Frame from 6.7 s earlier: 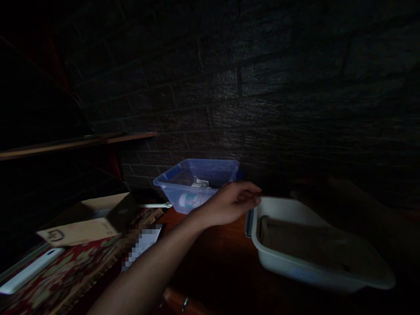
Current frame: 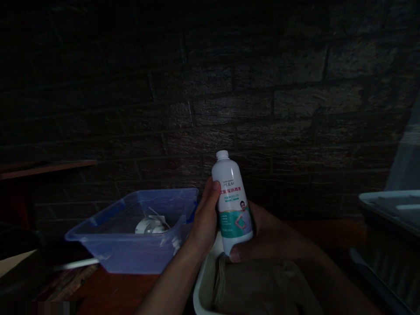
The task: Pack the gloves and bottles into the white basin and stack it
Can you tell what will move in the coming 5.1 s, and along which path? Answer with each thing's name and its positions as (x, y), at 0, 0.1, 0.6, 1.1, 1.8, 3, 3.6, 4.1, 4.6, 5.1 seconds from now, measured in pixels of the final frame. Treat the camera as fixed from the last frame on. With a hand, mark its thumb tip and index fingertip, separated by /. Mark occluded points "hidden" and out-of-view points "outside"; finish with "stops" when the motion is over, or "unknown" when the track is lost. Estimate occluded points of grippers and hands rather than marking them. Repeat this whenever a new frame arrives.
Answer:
white bottle with teal label: (232, 203) (231, 203) (228, 203) (223, 212) (225, 205) (225, 198) (223, 204) (226, 199) stops
left hand: (216, 183)/(223, 178) (220, 184)/(222, 175) (220, 183)/(216, 172) (216, 180)/(220, 175) (237, 197)/(220, 173) unknown
right hand: (236, 264)/(221, 204) (235, 265)/(221, 202) (235, 263)/(220, 208) (236, 268)/(218, 214) (228, 263)/(217, 212) (230, 255)/(223, 214) (234, 262)/(218, 214) (231, 259)/(221, 210) (232, 254)/(217, 210) (229, 252)/(218, 216)

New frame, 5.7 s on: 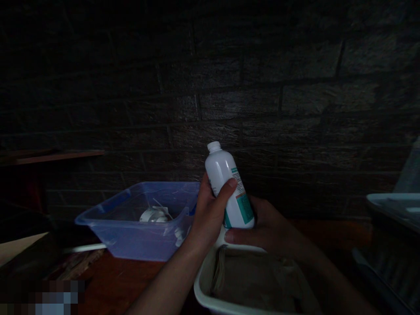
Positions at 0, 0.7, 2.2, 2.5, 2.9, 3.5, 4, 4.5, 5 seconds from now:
white bottle with teal label: (229, 188) (229, 188) (227, 189) (225, 193) (225, 191) (224, 193) (225, 192) (231, 182) (236, 183)
left hand: (233, 180)/(223, 169) (238, 184)/(224, 169) (232, 179)/(222, 171) (230, 181)/(222, 169) (232, 179)/(223, 171) (221, 179)/(225, 172) (228, 181)/(229, 176) (245, 187)/(229, 173) (253, 197)/(245, 186)
right hand: (230, 237)/(225, 207) (229, 239)/(222, 207) (227, 240)/(225, 201) (232, 254)/(218, 205) (228, 243)/(226, 205) (236, 259)/(220, 207) (232, 250)/(223, 201) (229, 230)/(230, 200) (229, 233)/(240, 202)

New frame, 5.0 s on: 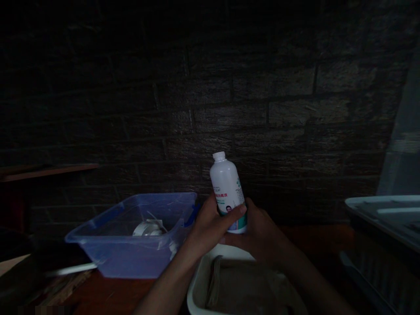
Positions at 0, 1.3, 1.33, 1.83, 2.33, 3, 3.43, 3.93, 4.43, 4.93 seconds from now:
white bottle with teal label: (228, 193) (245, 232) (243, 230) (239, 226) (239, 246) (244, 259) (244, 261) (249, 263) stops
left hand: (243, 206)/(237, 195) (263, 235)/(255, 209) (260, 230)/(254, 209) (251, 221)/(248, 211) (249, 269)/(248, 235) (241, 284)/(251, 246) (229, 275)/(244, 251) (235, 260)/(248, 255) (232, 269)/(246, 257) (236, 274)/(244, 262)
right hand: (222, 242)/(233, 211) (248, 196)/(248, 187) (250, 194)/(248, 184) (252, 191)/(253, 179) (256, 223)/(247, 198) (258, 286)/(240, 241) (256, 281)/(244, 251) (263, 269)/(251, 256) (264, 271)/(256, 255) (265, 268)/(261, 255)

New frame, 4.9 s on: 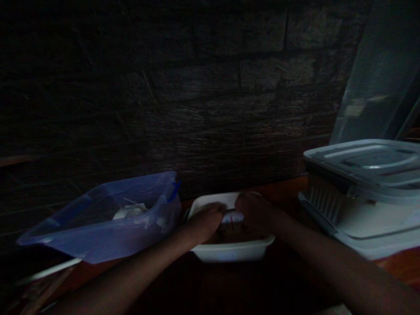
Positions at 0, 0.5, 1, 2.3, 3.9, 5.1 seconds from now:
white trigger spray head with tube: (163, 224) (163, 224) (163, 224) (163, 224) (135, 193) (238, 139)
left hand: (221, 229)/(227, 219) (219, 232)/(225, 213) (217, 233)/(222, 224) (172, 188)/(179, 190) unknown
right hand: (244, 219)/(240, 211) (242, 219)/(238, 208) (244, 216)/(240, 212) (196, 195)/(201, 201) (134, 202)/(140, 198) (239, 133)/(238, 145)

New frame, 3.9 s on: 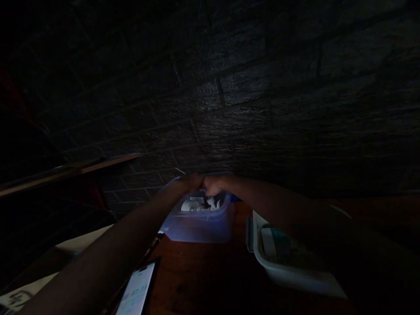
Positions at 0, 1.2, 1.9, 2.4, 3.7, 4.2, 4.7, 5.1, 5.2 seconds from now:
white trigger spray head with tube: (202, 186) (334, 138) (299, 166) (306, 173) (298, 162) (296, 151) (290, 158) (277, 166) (277, 166)
right hand: (202, 195)/(205, 191) (360, 131)/(344, 146) (314, 167)/(301, 155) (319, 170)/(309, 151) (298, 174)/(299, 151) (311, 161)/(304, 154) (304, 168)/(296, 156) (290, 192)/(284, 194) (289, 191)/(285, 197)

